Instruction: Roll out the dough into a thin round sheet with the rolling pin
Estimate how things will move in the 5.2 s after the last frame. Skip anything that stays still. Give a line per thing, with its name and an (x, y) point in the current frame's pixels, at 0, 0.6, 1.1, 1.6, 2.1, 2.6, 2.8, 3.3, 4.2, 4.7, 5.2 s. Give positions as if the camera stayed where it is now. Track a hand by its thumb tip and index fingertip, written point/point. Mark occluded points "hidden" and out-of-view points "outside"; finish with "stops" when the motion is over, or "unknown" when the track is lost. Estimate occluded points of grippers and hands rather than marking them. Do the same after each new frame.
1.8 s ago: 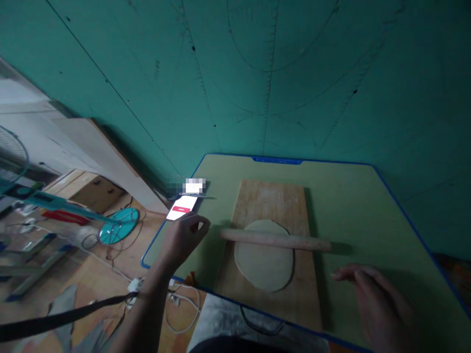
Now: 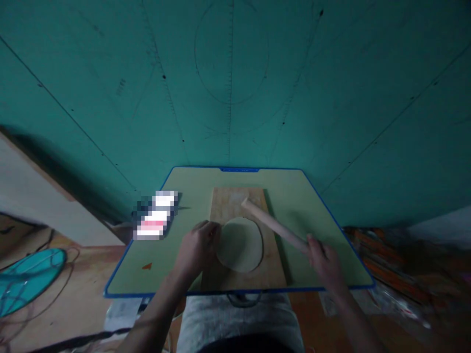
wooden rolling pin: (281, 230) (296, 227) (303, 226) (305, 227) (319, 230) (313, 230) (306, 231) (250, 259) (237, 234) (241, 250) (227, 226)
left hand: (220, 229)/(223, 235) (253, 241)/(252, 223) (227, 249)/(223, 222) (218, 260)/(215, 238) (256, 261)/(244, 236) (260, 269)/(268, 250) (233, 265)/(242, 259) (217, 265)/(224, 257) (235, 237)/(220, 213) (235, 268)/(226, 241) (228, 234)/(216, 212)
right hand: (307, 232)/(310, 258) (318, 233)/(318, 253) (323, 234)/(322, 253) (325, 234)/(323, 255) (329, 238)/(328, 255) (325, 238)/(325, 254) (322, 240)/(323, 257) (272, 237)/(279, 253) (242, 200)/(239, 197) (251, 224)/(246, 217) (236, 198)/(233, 197)

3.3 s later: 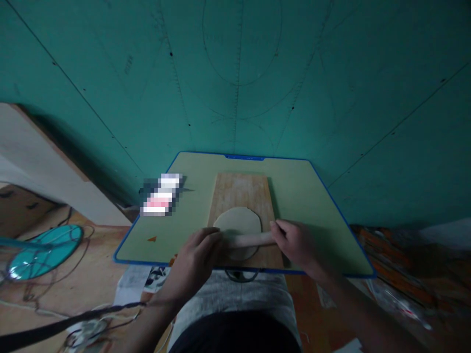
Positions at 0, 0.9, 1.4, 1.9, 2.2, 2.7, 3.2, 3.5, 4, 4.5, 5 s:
wooden rolling pin: (249, 239) (238, 218) (242, 232) (230, 211) (235, 223) (233, 207) (235, 227) (222, 218) (228, 222) (239, 225) (247, 210)
left hand: (217, 242)/(224, 236) (236, 220)/(223, 197) (234, 248)/(227, 223) (229, 217)/(219, 196) (234, 237)/(223, 210) (230, 198)/(220, 185) (229, 246)/(224, 222) (219, 226)/(210, 211) (227, 239)/(221, 220) (241, 232)/(236, 211) (249, 200)/(244, 188)
right hand: (272, 222)/(279, 238) (246, 186)/(243, 183) (252, 209)/(248, 203) (239, 184)/(236, 183) (244, 213)/(242, 201) (241, 188)/(239, 181) (245, 213)/(240, 201) (226, 196)/(223, 188) (232, 208)/(230, 197) (255, 242)/(254, 218) (258, 210)/(261, 197)

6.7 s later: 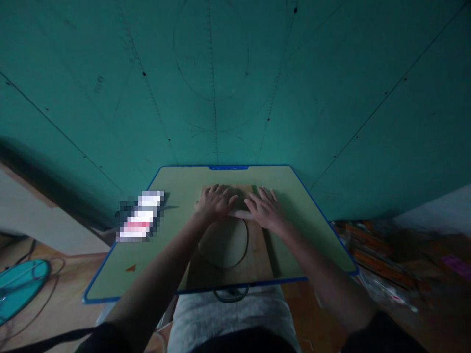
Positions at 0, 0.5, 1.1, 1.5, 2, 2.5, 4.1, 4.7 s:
wooden rolling pin: (235, 213) (259, 208) (280, 221) (287, 217) (298, 242) (299, 243) hidden (245, 218)
left hand: (236, 198)/(233, 194) (200, 242)/(200, 227) (207, 259)/(207, 239) (200, 263)/(206, 251) (247, 273)/(247, 285) (217, 262)/(209, 232) (210, 199)/(219, 210) (204, 214)/(204, 199)
right hand: (243, 206)/(246, 199) (264, 223)/(262, 224) (286, 236)/(286, 245) (291, 231)/(274, 233) (304, 256)/(275, 259) (301, 253)/(292, 257) unknown

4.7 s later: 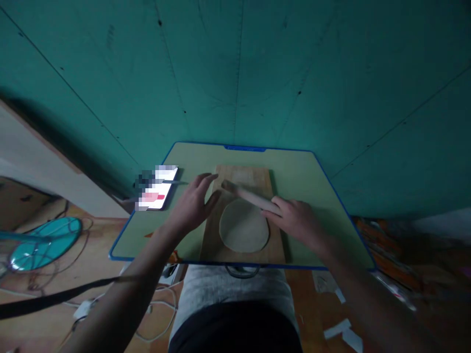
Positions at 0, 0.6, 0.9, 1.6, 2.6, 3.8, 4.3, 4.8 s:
wooden rolling pin: (258, 201) (238, 203) (240, 203) (228, 237) (228, 232) (249, 231) (259, 214) (250, 225)
left hand: (219, 193)/(219, 177) (207, 209)/(212, 201) (211, 205)/(216, 198) (212, 259)/(216, 249) (206, 257)/(216, 238) (228, 226)/(233, 211) (270, 190)/(266, 177) (252, 204)/(255, 189)
right hand: (263, 213)/(271, 212) (244, 195)/(252, 202) (250, 195)/(256, 203) (245, 201)/(247, 210) (235, 201)/(229, 193) (263, 241)/(258, 224) (277, 213)/(275, 201) (251, 252)/(247, 224)

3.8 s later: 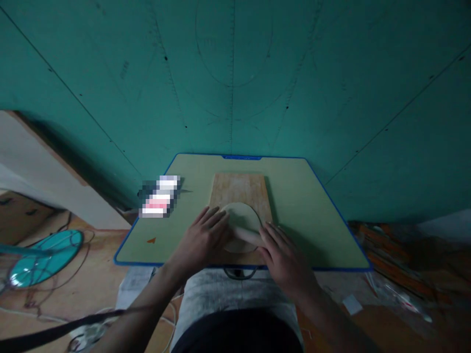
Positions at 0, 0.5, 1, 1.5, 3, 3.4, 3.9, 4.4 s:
wooden rolling pin: (247, 235) (257, 219) (248, 230) (265, 224) (240, 226) (216, 219) (242, 231) (251, 228)
left hand: (226, 231)/(231, 216) (266, 196)/(262, 184) (249, 209)/(252, 196) (280, 196)/(275, 186) (228, 245)/(229, 224) (207, 227)/(206, 215) (235, 263)/(241, 233) (236, 256)/(252, 227)
right hand: (261, 245)/(256, 228) (274, 218)/(271, 206) (249, 256)/(245, 228) (276, 237)/(279, 218) (250, 210)/(247, 201) (214, 188)/(210, 185) (246, 213)/(238, 202) (244, 194)/(240, 189)

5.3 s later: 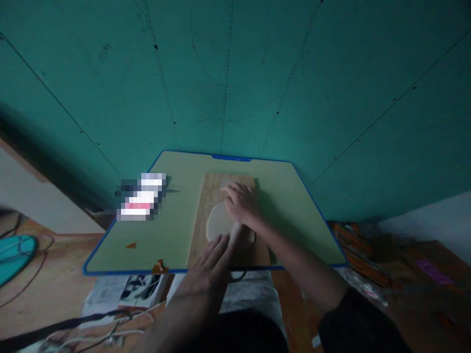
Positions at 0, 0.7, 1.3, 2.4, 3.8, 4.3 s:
wooden rolling pin: (236, 231) (252, 232) (213, 241) (216, 238) (244, 233) (258, 223)
left hand: (217, 273)/(237, 242) (272, 293)/(279, 277) (232, 301)/(240, 267) (235, 289)/(248, 264) (265, 283)/(280, 277) (288, 277)/(290, 272)
right hand: (227, 197)/(220, 192) (240, 204)/(232, 193) (188, 212)/(189, 207) (198, 208)/(200, 194) (229, 205)/(225, 192) (253, 200)/(247, 189)

